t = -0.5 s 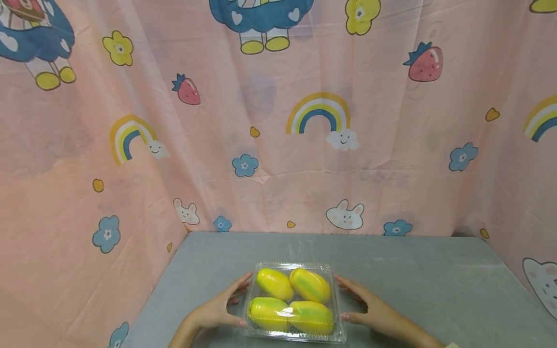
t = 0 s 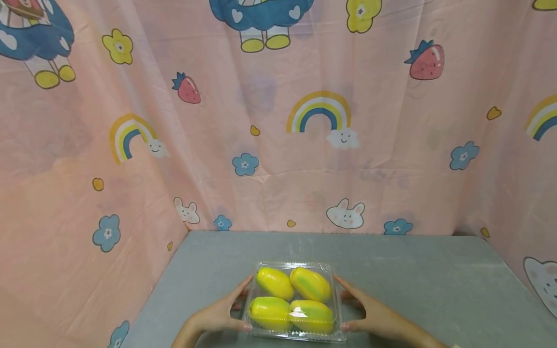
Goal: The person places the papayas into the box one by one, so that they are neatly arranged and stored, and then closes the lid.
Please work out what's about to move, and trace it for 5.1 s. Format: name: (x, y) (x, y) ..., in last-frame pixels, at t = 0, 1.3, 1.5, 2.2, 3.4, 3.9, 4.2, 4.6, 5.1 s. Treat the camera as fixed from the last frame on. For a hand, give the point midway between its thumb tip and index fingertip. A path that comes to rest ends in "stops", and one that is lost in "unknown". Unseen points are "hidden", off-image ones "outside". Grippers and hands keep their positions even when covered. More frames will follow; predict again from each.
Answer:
clear plastic clamshell box of papayas: (293, 302) (294, 302) (294, 301) (294, 302) (294, 296) (296, 277) (297, 269) (295, 259) (296, 258)
left hand: (261, 296) (261, 301) (261, 302) (260, 301) (264, 295) (269, 278) (270, 270) (271, 261) (272, 260)
right hand: (344, 294) (343, 304) (342, 304) (343, 304) (342, 296) (340, 277) (338, 269) (336, 260) (336, 259)

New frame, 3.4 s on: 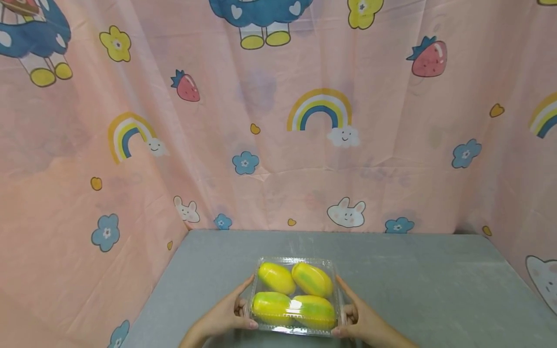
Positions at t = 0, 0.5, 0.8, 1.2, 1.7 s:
clear plastic clamshell box of papayas: (295, 296) (297, 277) (297, 268) (296, 258) (296, 258)
left hand: (264, 295) (269, 278) (271, 269) (272, 260) (273, 260)
right hand: (343, 296) (341, 277) (339, 268) (337, 259) (337, 258)

